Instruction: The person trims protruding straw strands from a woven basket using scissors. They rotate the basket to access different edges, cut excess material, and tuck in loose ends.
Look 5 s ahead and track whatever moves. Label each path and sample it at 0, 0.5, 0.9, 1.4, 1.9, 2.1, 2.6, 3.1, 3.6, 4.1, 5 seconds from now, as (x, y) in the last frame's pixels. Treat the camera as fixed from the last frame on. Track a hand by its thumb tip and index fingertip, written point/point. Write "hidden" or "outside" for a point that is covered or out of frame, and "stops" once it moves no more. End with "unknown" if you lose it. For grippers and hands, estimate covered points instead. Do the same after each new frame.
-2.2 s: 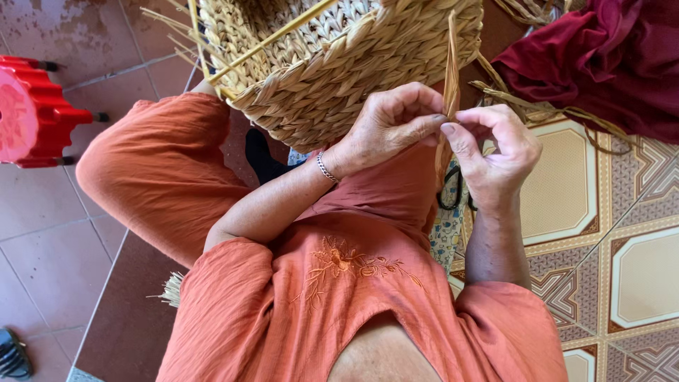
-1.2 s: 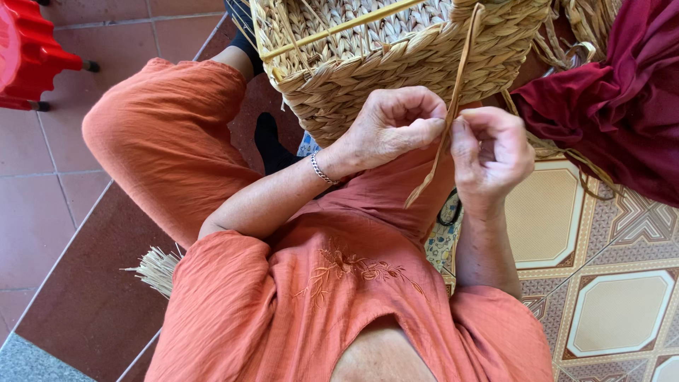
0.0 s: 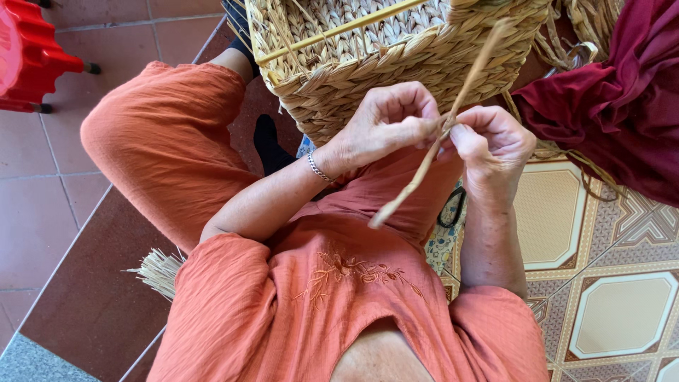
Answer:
dried straw strand: (447, 125) (450, 119) (448, 114) (448, 119) (445, 122) (450, 121) (445, 124) (443, 122) (402, 86) (435, 123) (500, 133)
dried straw strand: hidden hidden hidden hidden hidden hidden hidden hidden (532, 119) (644, 143) hidden
left hand: (431, 127)/(432, 124) (442, 125)/(446, 116) (436, 120)/(444, 110) (438, 126)/(441, 118) (434, 123)/(439, 120) (440, 123)/(443, 117) (440, 117)/(440, 114) (433, 114)/(432, 110) (395, 86)/(392, 83) (429, 123)/(431, 118) (406, 148)/(409, 146)
right hand: (460, 126)/(458, 124) (457, 127)/(459, 129) (458, 118)/(461, 117) (457, 122)/(462, 127) (458, 124)/(461, 125) (462, 121)/(463, 121) (467, 123)/(467, 119) (473, 118)/(471, 118) (614, 120)/(611, 117) outside (559, 122)/(551, 117)

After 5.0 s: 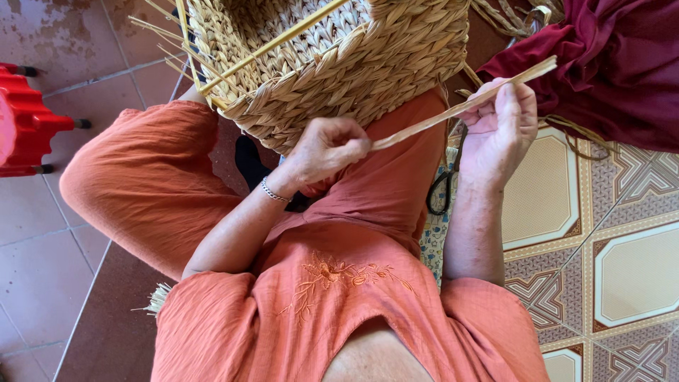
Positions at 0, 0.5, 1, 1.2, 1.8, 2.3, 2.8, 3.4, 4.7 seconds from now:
woven straw basket: (324, 55) (324, 55) (324, 55) (324, 55) (324, 55) (345, 30) (346, 17) (351, 8) (343, 18)
dried straw strand: (456, 110) (423, 109) (434, 105) (447, 101) (388, 100) (408, 40) (417, 37) (417, 38) (404, 71)
left hand: (370, 143)/(375, 140) (406, 125)/(412, 130) (365, 140)/(375, 141) (359, 138)/(367, 133) (378, 110)/(375, 98) outside (364, 9)/(359, 14) (364, 11)/(358, 11) (311, 20)/(308, 19)
right hand: (511, 88)/(503, 85) (446, 91)/(446, 96) (497, 72)/(494, 78) (515, 75)/(511, 77) (387, 106)/(388, 85) (385, 35)/(373, 7) (395, 38)/(371, 11) (399, 40)/(371, 17) (383, 65)/(361, 21)

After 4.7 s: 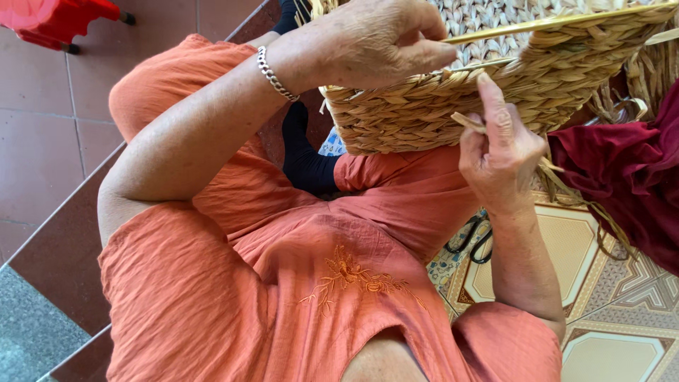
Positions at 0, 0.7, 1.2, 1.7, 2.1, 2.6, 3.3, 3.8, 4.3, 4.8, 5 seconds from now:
woven straw basket: (472, 66) (467, 61) (468, 66) (459, 74) (452, 79) (452, 76) (450, 64) (454, 62) (461, 57) (474, 46) (477, 40)
dried straw strand: (501, 138) (474, 127) (478, 138) (544, 122) (535, 107) (534, 100) (556, 95) (578, 119) (544, 124) (528, 111) (521, 60)
left hand: (439, 53)/(432, 47) (456, 49)/(438, 45) (461, 47)/(444, 49) unknown
right hand: (479, 118)/(486, 75) (453, 112)/(440, 82) (439, 123)/(447, 85) (538, 114)/(543, 111) (532, 97)/(544, 94) (518, 81)/(533, 61) (528, 63)/(542, 68) (548, 102)/(567, 100) (541, 156)/(552, 139) (528, 128)/(538, 140) (536, 75)/(531, 108)

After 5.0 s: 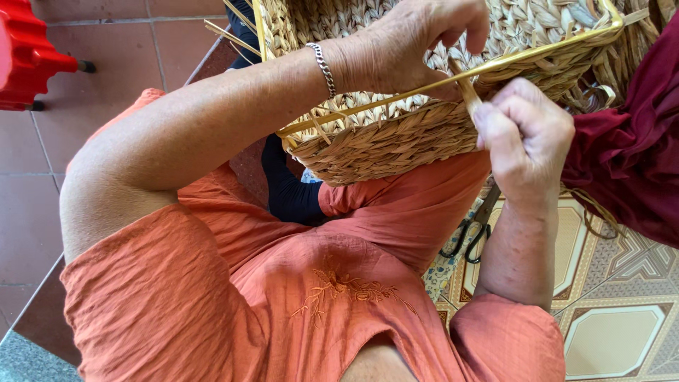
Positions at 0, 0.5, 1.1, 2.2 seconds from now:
left hand: (454, 96)/(458, 51) (456, 65)/(475, 65) (462, 79)/(465, 72) (459, 96)/(467, 84)
right hand: (486, 113)/(487, 141) (485, 133)/(488, 125) (471, 131)/(466, 105) (461, 120)/(471, 113)

